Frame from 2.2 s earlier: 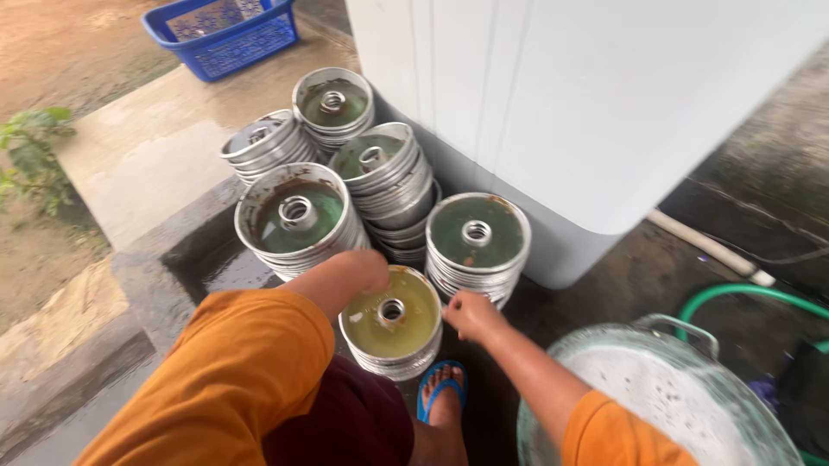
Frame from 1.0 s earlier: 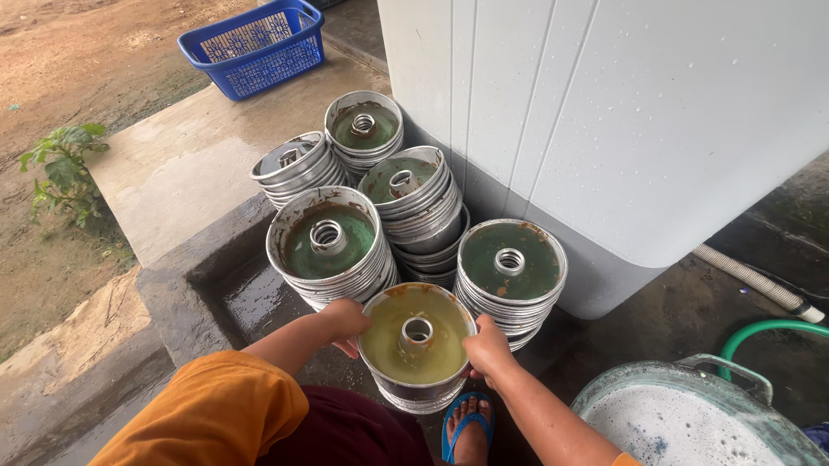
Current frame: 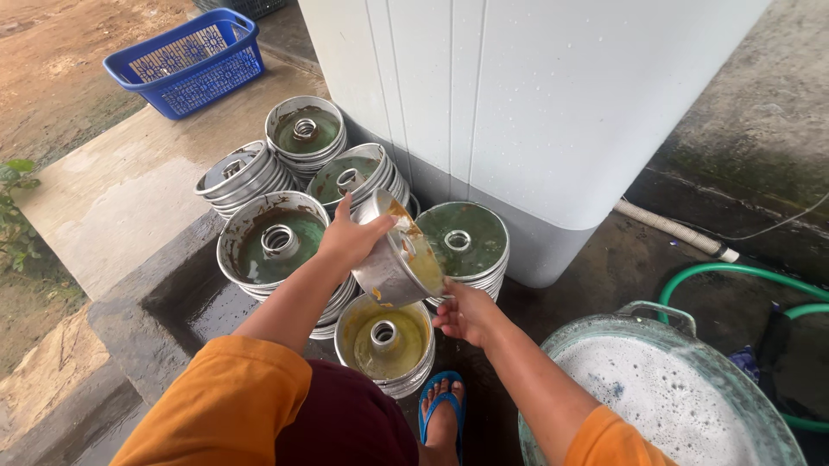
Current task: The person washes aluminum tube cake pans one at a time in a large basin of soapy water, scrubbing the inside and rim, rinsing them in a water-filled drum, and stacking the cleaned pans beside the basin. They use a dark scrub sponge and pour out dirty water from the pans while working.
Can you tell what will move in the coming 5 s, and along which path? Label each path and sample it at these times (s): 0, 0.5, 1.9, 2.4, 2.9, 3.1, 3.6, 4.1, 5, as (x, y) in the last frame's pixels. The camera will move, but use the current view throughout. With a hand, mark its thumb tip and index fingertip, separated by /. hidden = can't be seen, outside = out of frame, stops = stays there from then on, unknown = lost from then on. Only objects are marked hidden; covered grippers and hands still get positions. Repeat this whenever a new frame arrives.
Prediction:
aluminum tube cake pan: (395, 251) (491, 207) (632, 448) (646, 460) (611, 443) stops
dark blue-green scrub sponge: hidden (595, 405) outside outside outside hidden hidden hidden hidden
left hand: (395, 219)/(342, 193) (490, 260)/(466, 160) (587, 429)/(590, 377) (605, 435)/(605, 384) (574, 401)/(569, 376) (591, 421)/(567, 379) (584, 417)/(563, 384) (567, 426)/(568, 378) (577, 418)/(569, 379)
right hand: (449, 284)/(442, 294) (568, 436)/(572, 411) outside outside outside outside/(577, 462) outside outside (558, 453)/(566, 428)

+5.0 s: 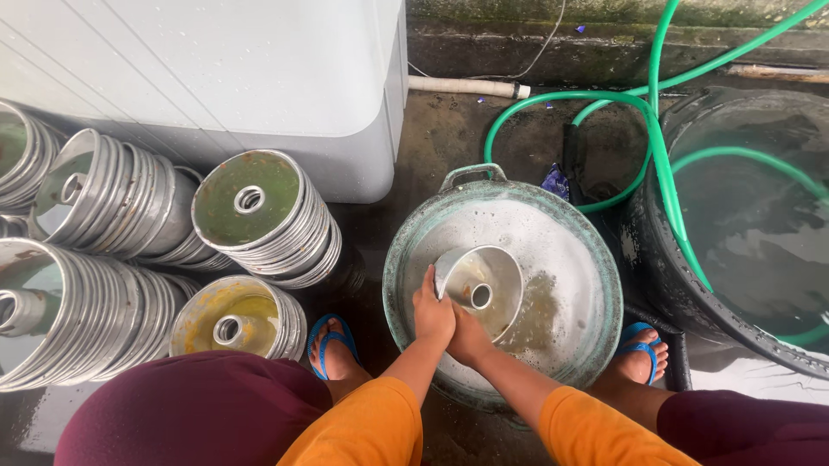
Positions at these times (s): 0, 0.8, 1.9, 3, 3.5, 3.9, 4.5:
aluminum tube cake pan: (479, 294) (472, 304) (469, 310) (457, 316) (457, 308) (467, 298) (473, 288)
dark blue-green scrub sponge: hidden (483, 333) (464, 349) hidden hidden hidden hidden
left hand: (444, 294)/(428, 266) (439, 291)/(419, 276) (448, 292)/(433, 271) (451, 297)/(430, 279) (450, 287)/(424, 277) (464, 294)/(431, 279) (471, 284)/(436, 266)
right hand: (439, 332)/(439, 308) (493, 349)/(468, 336) (463, 355)/(452, 339) (472, 369)/(450, 346) (446, 354)/(439, 331) (442, 323)/(442, 310) (445, 317)/(451, 296)

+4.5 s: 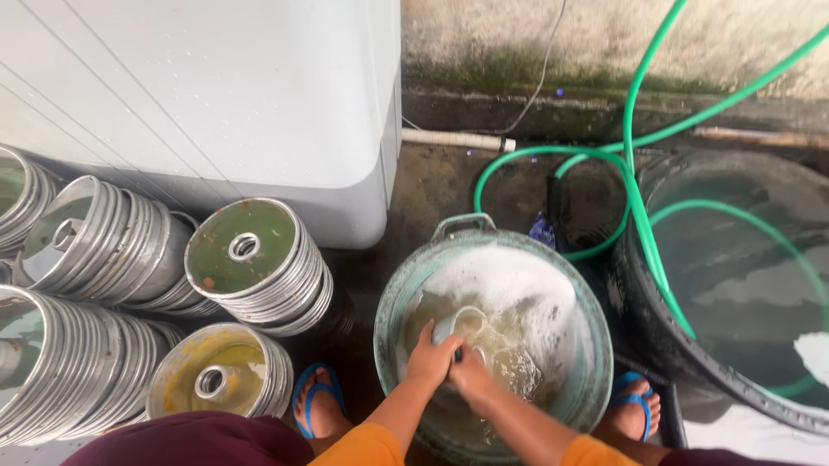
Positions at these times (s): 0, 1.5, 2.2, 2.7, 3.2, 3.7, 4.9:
aluminum tube cake pan: (464, 339) (438, 285) (475, 305) (479, 308) (466, 303) (476, 302) (482, 314)
dark blue-green scrub sponge: hidden (508, 298) (459, 270) (462, 274) (476, 273) stops
left hand: (462, 336)/(427, 316) (400, 280)/(381, 263) (438, 306)/(429, 262) (446, 309)/(437, 260) (449, 316)/(436, 263) (450, 312)/(441, 259) (452, 299)/(447, 258)
right hand: (436, 369)/(442, 346) (528, 272)/(509, 279) (461, 274)/(462, 272) (465, 267)/(466, 261) (478, 269)/(475, 262) (473, 268)/(474, 252) (460, 277)/(464, 267)

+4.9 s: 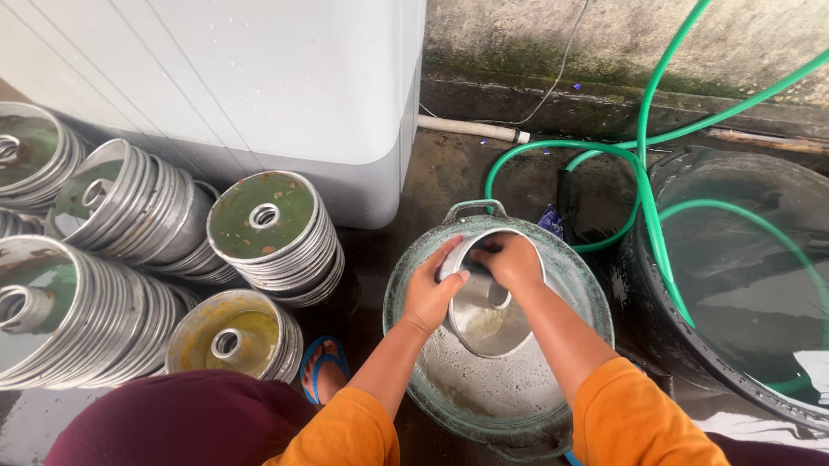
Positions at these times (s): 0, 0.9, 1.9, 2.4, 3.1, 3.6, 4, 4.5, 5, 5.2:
aluminum tube cake pan: (491, 291) (469, 261) (504, 327) (479, 299) (491, 305) (491, 298) (487, 298) (467, 267) (447, 260) (457, 267)
dark blue-green scrub sponge: (484, 252) (469, 296) (481, 275) (463, 334) hidden hidden hidden (461, 310) (445, 317) (452, 311)
left hand: (463, 275)/(459, 237) (424, 263)/(413, 234) (467, 284)/(476, 273) (460, 286)/(446, 254) (478, 293)/(458, 258) (478, 295)/(459, 252) (469, 286)/(455, 246) (460, 281)/(437, 231) (420, 255)/(398, 229) (430, 262)/(409, 238)
right hand: (471, 257)/(475, 248) (470, 296)/(475, 298) (513, 299)/(488, 289) (454, 340)/(449, 336) (472, 290)/(476, 283) (471, 292)/(472, 278) (459, 298)/(456, 275) (461, 295)/(449, 295) (466, 330)/(453, 305) (469, 325)/(455, 310)

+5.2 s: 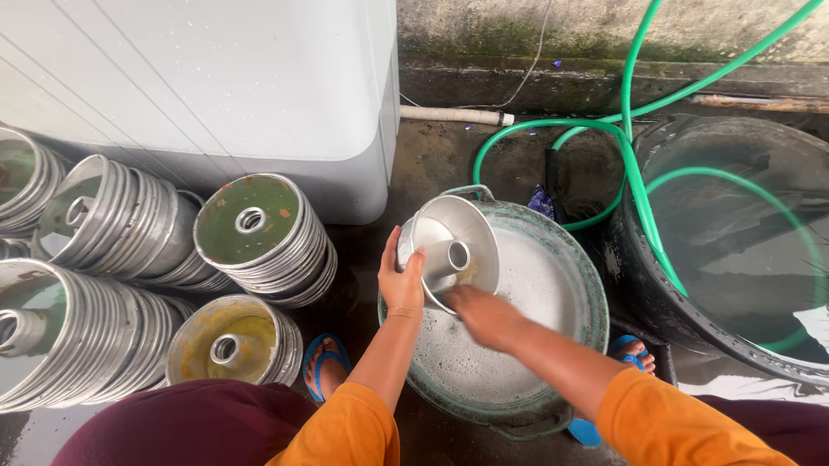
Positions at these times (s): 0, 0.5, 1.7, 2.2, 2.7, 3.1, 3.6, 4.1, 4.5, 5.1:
aluminum tube cake pan: (448, 254) (458, 261) (470, 285) (478, 290) (466, 246) (467, 261) (451, 243) (471, 240) (475, 266) (501, 297)
dark blue-green scrub sponge: (447, 298) (460, 301) (488, 295) (492, 273) (478, 279) (521, 286) (517, 352) (468, 242) (472, 232) (510, 270)
left hand: (421, 252)/(399, 229) (428, 251)/(407, 223) (437, 271)/(436, 238) (451, 275)/(447, 239) (448, 258)/(428, 229) (403, 260)/(424, 259) (435, 240)/(442, 231) (462, 252)/(473, 230) (473, 257)/(473, 258) (512, 283)/(510, 280)
right hand: (465, 310)/(450, 297) (483, 310)/(468, 303) (506, 309)/(489, 303) (504, 308)/(487, 295) (468, 249)/(469, 240) (525, 257)/(513, 256) (506, 340)/(500, 335) (484, 247)/(479, 239) (474, 249)/(469, 229) (503, 225)/(517, 244)

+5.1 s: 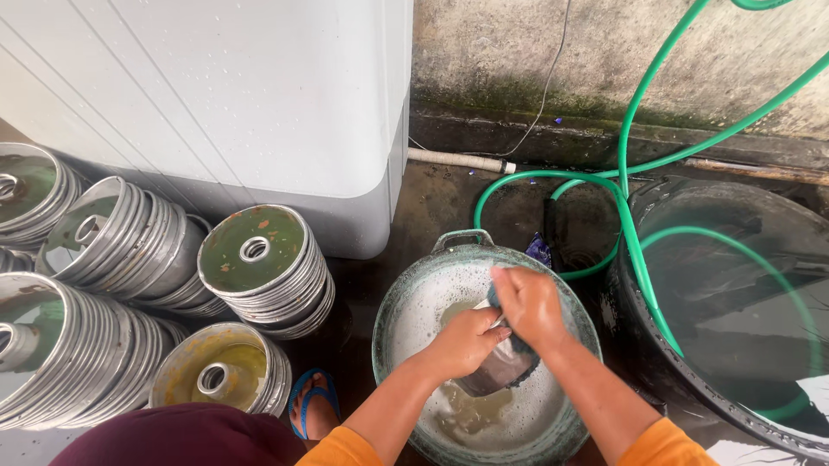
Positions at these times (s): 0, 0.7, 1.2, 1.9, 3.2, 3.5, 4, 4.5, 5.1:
aluminum tube cake pan: (496, 344) (512, 346) (494, 324) (449, 299) (479, 322) (465, 326) (457, 351) (469, 355) (474, 357)
dark blue-green scrub sponge: (506, 317) (540, 290) (508, 304) (494, 304) (523, 369) (523, 326) (462, 397) (485, 390) (510, 381)
left hand: (508, 331)/(506, 327) (500, 336)/(502, 342) (483, 314)/(490, 309) (410, 280)/(420, 273) (413, 290)/(432, 296) (409, 313)/(426, 324) (430, 363)/(425, 344) (439, 376)/(414, 342) (430, 361)/(423, 319)
right hand: (501, 271)/(514, 292) (524, 240)/(526, 258) (519, 266)/(514, 267) (510, 300)/(498, 286) (518, 317)/(499, 318) (504, 311)/(507, 301) (473, 401)/(460, 394) (444, 403)/(434, 385) (477, 401)/(470, 380)

